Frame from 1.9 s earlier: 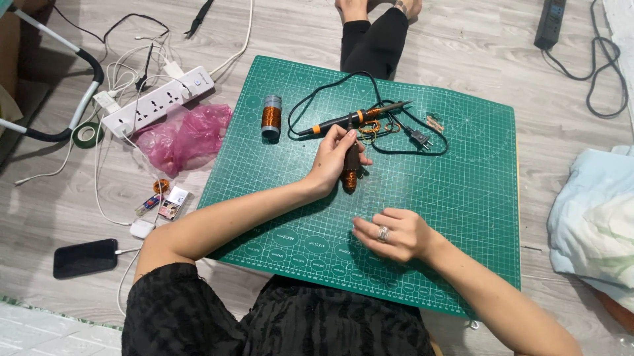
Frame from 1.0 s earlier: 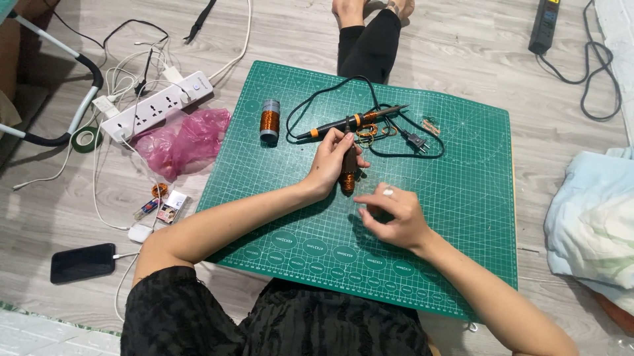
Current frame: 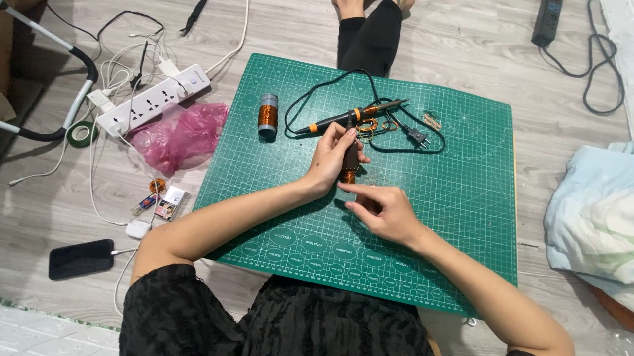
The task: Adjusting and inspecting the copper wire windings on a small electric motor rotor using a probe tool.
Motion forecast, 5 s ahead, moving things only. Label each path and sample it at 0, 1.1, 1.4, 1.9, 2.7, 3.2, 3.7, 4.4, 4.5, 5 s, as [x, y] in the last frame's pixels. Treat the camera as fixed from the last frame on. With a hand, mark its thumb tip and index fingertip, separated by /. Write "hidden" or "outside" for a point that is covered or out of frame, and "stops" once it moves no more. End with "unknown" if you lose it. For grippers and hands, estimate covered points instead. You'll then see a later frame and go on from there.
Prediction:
left hand: [350, 129]/[351, 137] [346, 126]/[348, 136] [342, 123]/[346, 133] [340, 121]/[346, 132] [340, 122]/[345, 131] [338, 121]/[344, 130] [340, 121]/[346, 131] [349, 129]/[353, 136] [345, 125]/[350, 133] [350, 127]/[355, 135]
right hand: [351, 203]/[340, 186] [380, 194]/[392, 204] [403, 172]/[402, 185] [370, 198]/[376, 196] [372, 196]/[367, 195] [369, 208]/[361, 207] [395, 184]/[383, 183] [388, 180]/[390, 175] [391, 179]/[392, 178] [415, 157]/[412, 158]

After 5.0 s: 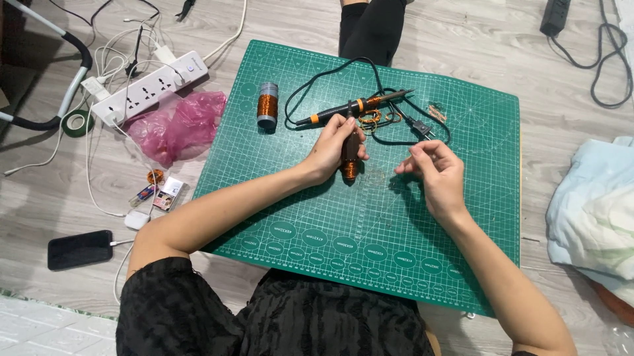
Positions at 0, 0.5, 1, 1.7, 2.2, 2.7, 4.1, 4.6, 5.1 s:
motor rotor with copper windings: [350, 148] [352, 151] [356, 156] [342, 144] [336, 141] [339, 146] [343, 146] [347, 149] [348, 160]
left hand: [348, 118]/[354, 126] [353, 121]/[356, 128] [364, 128]/[364, 134] [336, 114]/[339, 123] [321, 112]/[327, 122] [332, 116]/[335, 124] [333, 116]/[339, 124] [353, 119]/[355, 129] [367, 134]/[364, 144]
right hand: [415, 148]/[412, 150] [408, 149]/[403, 154] [397, 155]/[394, 158] [382, 185]/[378, 187] [366, 192]/[363, 195] [396, 174]/[393, 178] [370, 203]/[365, 210] [419, 172]/[416, 179] [424, 162]/[415, 151]

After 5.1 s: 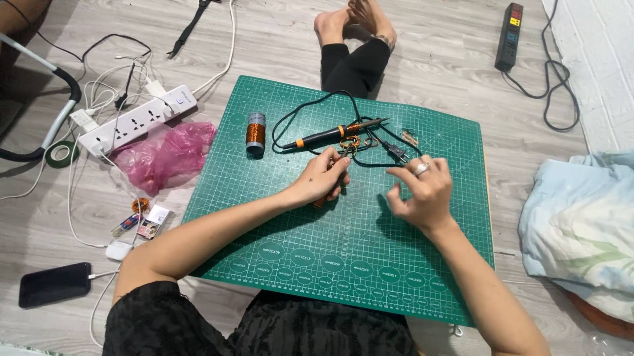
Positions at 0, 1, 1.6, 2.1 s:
motor rotor with copper windings: [329, 183] [333, 200] [349, 204] [352, 205]
left hand: [345, 159]/[343, 168] [356, 200]/[353, 200] [360, 219]/[359, 209] [364, 225]/[359, 203]
right hand: [397, 183]/[388, 173] [388, 167]/[405, 179] [397, 165]/[400, 168] [392, 174]/[389, 161]

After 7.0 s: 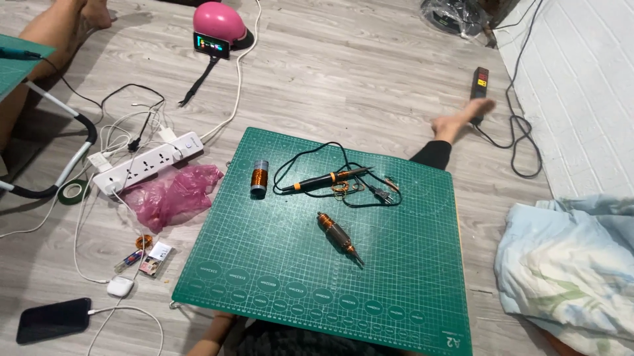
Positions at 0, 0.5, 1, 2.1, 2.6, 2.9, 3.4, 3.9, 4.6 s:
motor rotor with copper windings: [339, 237] [339, 237] [339, 237] [343, 232] [340, 225] [333, 213] [334, 209] [335, 214] [334, 217]

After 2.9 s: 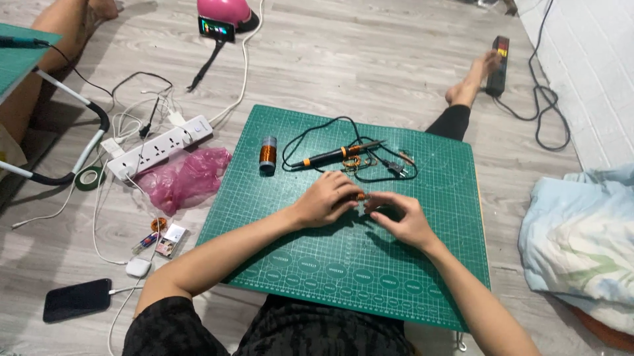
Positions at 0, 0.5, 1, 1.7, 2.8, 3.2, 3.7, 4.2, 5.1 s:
motor rotor with copper windings: [344, 196] [344, 191] [345, 196] [344, 199] [346, 201] [344, 200] [344, 197] [350, 218] [344, 199]
left hand: [357, 205]/[360, 194] [360, 196]/[363, 176] [361, 201]/[363, 186] [358, 204]/[362, 195] [358, 204]/[362, 197] [357, 201]/[362, 190] [358, 201]/[362, 189] [363, 228]/[368, 218] [359, 200]/[359, 192]
right hand: [370, 218]/[366, 196] [372, 205]/[365, 195] [369, 210]/[380, 185] [408, 187]/[395, 180] [374, 206]/[373, 190] [366, 219]/[361, 208] [377, 215]/[361, 214] [380, 205]/[372, 194] [376, 209]/[373, 207]

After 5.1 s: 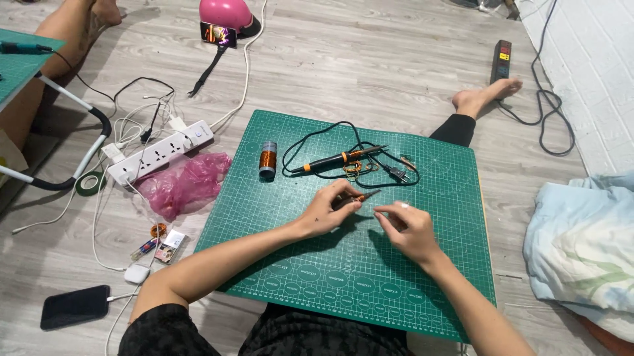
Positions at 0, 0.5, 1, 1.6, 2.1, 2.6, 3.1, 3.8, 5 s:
motor rotor with copper windings: [346, 202] [352, 221] [352, 229] [344, 202] [351, 228] [348, 208] [352, 231] [345, 204] [346, 204]
left hand: [361, 204]/[360, 195] [365, 229]/[369, 222] [365, 241]/[371, 223] [357, 203]/[359, 195] [363, 239]/[370, 215] [362, 212]/[363, 203] [363, 240]/[369, 230] [357, 202]/[360, 195] [359, 206]/[361, 199]

